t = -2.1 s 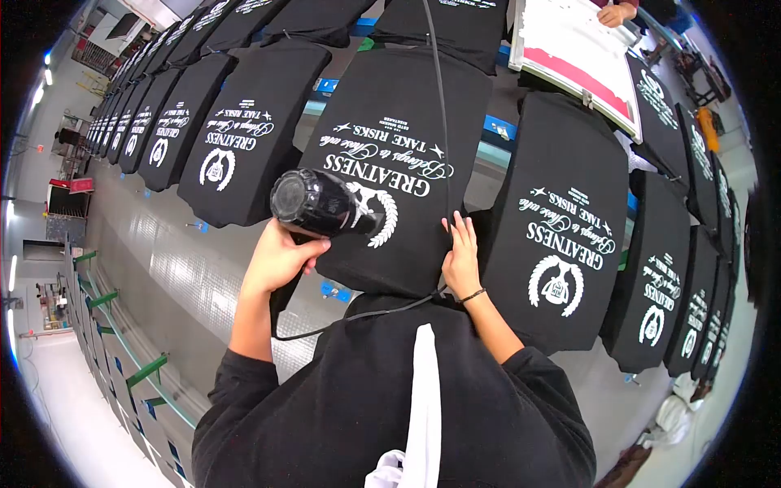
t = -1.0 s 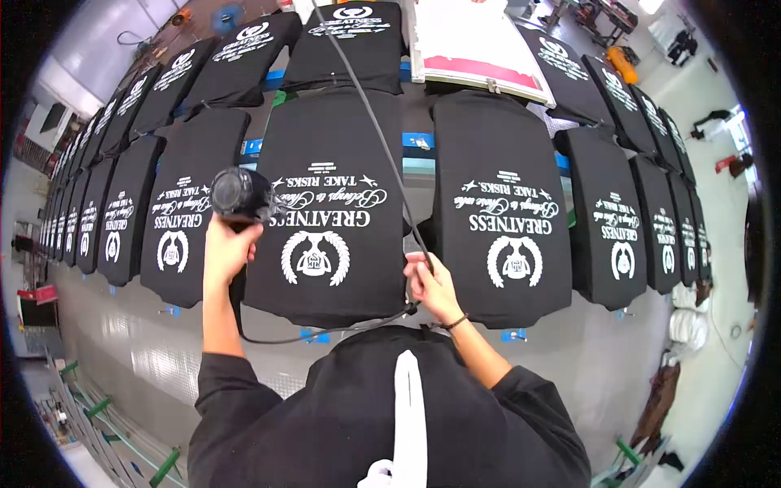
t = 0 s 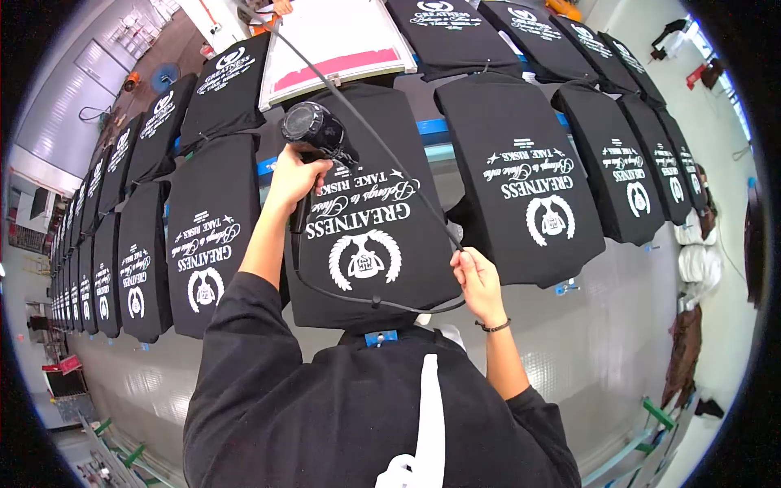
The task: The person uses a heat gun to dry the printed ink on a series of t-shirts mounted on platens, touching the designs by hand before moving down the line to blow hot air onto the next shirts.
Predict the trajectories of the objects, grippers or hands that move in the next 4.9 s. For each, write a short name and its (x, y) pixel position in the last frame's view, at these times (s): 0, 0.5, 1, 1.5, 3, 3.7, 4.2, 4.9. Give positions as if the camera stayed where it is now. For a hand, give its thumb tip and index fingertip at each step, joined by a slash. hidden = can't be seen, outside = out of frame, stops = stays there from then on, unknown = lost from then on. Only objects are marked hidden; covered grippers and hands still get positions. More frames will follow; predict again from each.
black corded hair dryer: (316, 132) (303, 135) (257, 170) (370, 135) (271, 177) (365, 163) (290, 198) (377, 161)
left hand: (329, 163)/(319, 154) (319, 160)/(314, 163) (282, 188)/(276, 192) (393, 167)/(385, 163) (295, 200)/(290, 204) (389, 191)/(383, 190) (317, 221)/(314, 222) (400, 190)/(395, 192)
right hand: (464, 252)/(454, 266) (469, 235)/(459, 228) (479, 217)/(468, 215) (495, 211)/(491, 219) (494, 200)/(501, 224) (488, 204)/(490, 230) (476, 206)/(478, 232) (482, 208)/(482, 234)

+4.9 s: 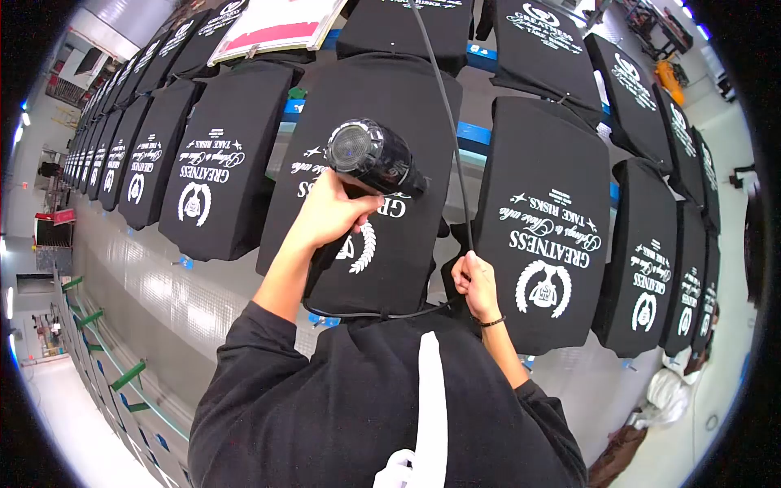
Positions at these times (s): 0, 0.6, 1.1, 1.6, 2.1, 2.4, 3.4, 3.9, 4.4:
black corded hair dryer: (370, 159) (260, 183) (332, 185) (273, 185) (262, 222) (250, 263) (253, 244) (251, 260) (286, 269)
left hand: (379, 201)/(375, 200) (280, 214)/(276, 216) (345, 228)/(341, 224) (299, 218)/(295, 218) (289, 252)/(286, 251) (276, 288)/(274, 287) (279, 273)/(275, 272) (275, 291)/(270, 286) (306, 303)/(300, 292)
right hand: (472, 251)/(458, 276) (464, 245)/(452, 272) (477, 249)/(463, 277) (463, 240)/(453, 269) (465, 243)/(455, 270) (454, 240)/(455, 269) (443, 243)/(448, 272) (453, 251)/(456, 279) (459, 255)/(457, 284)

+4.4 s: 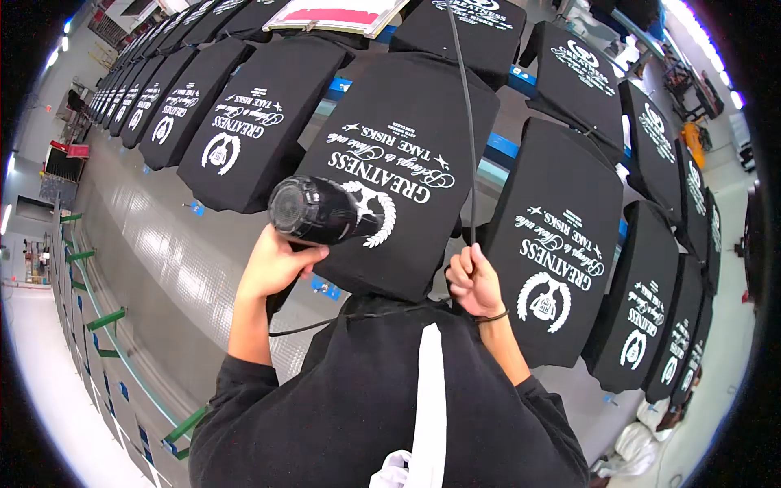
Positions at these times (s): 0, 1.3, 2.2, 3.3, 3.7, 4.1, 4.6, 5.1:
black corded hair dryer: (316, 211) (288, 183) (364, 177) (519, 131) (601, 190) (613, 208) (612, 209) (633, 226)
left hand: (327, 249)/(323, 238) (295, 217)/(294, 212) (367, 215)/(367, 195) (516, 165)/(512, 164) (594, 221)/(590, 217) (605, 240)/(601, 236) (607, 241)/(602, 237) (629, 254)/(626, 252)
right hand: (478, 242)/(470, 269) (439, 400)/(354, 379) (623, 310)/(566, 312) (659, 325)/(633, 315) (672, 398)/(662, 403) (687, 391)/(680, 398) (693, 374)/(687, 386) (708, 367)/(706, 382)

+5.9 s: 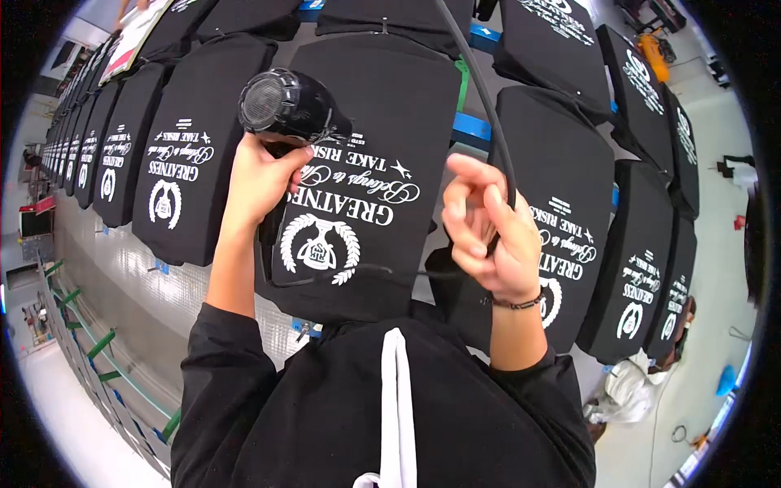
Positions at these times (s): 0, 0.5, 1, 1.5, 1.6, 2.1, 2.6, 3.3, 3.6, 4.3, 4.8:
black corded hair dryer: (289, 110) (231, 137) (355, 157) (360, 159) (352, 172) (202, 166) (288, 185) (315, 228) (251, 220) (213, 210) (351, 184)
left hand: (311, 150)/(306, 147) (255, 174)/(254, 175) (370, 207)/(369, 206) (376, 212)/(372, 209) (371, 221)/(367, 219) (233, 198)/(228, 200) (314, 228)/(309, 226) (340, 266)/(338, 267) (285, 254)/(282, 252) (246, 240)/(244, 245) (373, 232)/(368, 225)
right hand: (496, 183)/(449, 155) (465, 221)/(447, 185) (525, 282)/(531, 264) (513, 298)/(530, 289) (498, 293)/(515, 287) (454, 227)/(443, 227) (432, 222)/(435, 201) (413, 227)/(410, 195) (431, 261)/(433, 222) (408, 242)/(439, 218) (435, 226)/(450, 206)

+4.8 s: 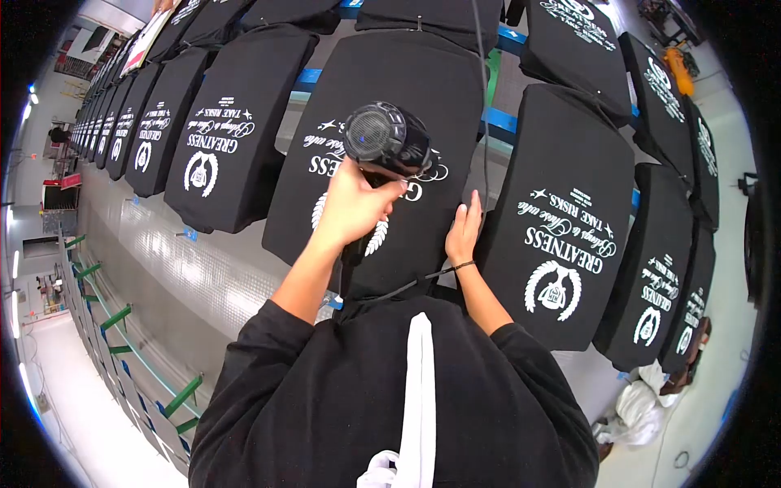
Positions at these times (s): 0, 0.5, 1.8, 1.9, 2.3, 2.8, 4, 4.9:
black corded hair dryer: (387, 143) (271, 189) (348, 193) (334, 220) (307, 236) (250, 218) (286, 239) (267, 188)
left hand: (403, 187)/(399, 181) (301, 216)/(299, 214) (370, 233)/(366, 231) (357, 259)/(354, 258) (331, 271)/(329, 270) (277, 245)/(276, 244) (305, 280)/(301, 270) (282, 231)/(275, 217)

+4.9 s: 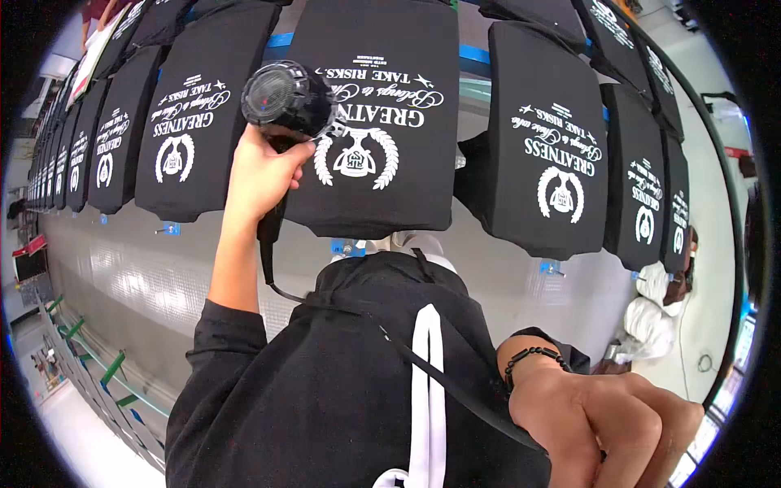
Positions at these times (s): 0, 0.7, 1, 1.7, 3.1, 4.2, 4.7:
black corded hair dryer: (289, 104) (326, 130) (423, 123) (688, 219) (630, 91) (652, 134) (615, 119)
left hand: (312, 147)/(298, 138) (344, 179)/(327, 154) (445, 176)/(438, 171) (677, 249)/(679, 201) (506, 84)/(494, 84) (510, 115)/(501, 103) (510, 114)/(501, 101)
right hand: outside/(615, 486) outside/(635, 485) (692, 277)/(669, 298) (662, 246)/(668, 223) (634, 113)/(624, 118) (653, 153)/(644, 157) (620, 145)/(608, 149)

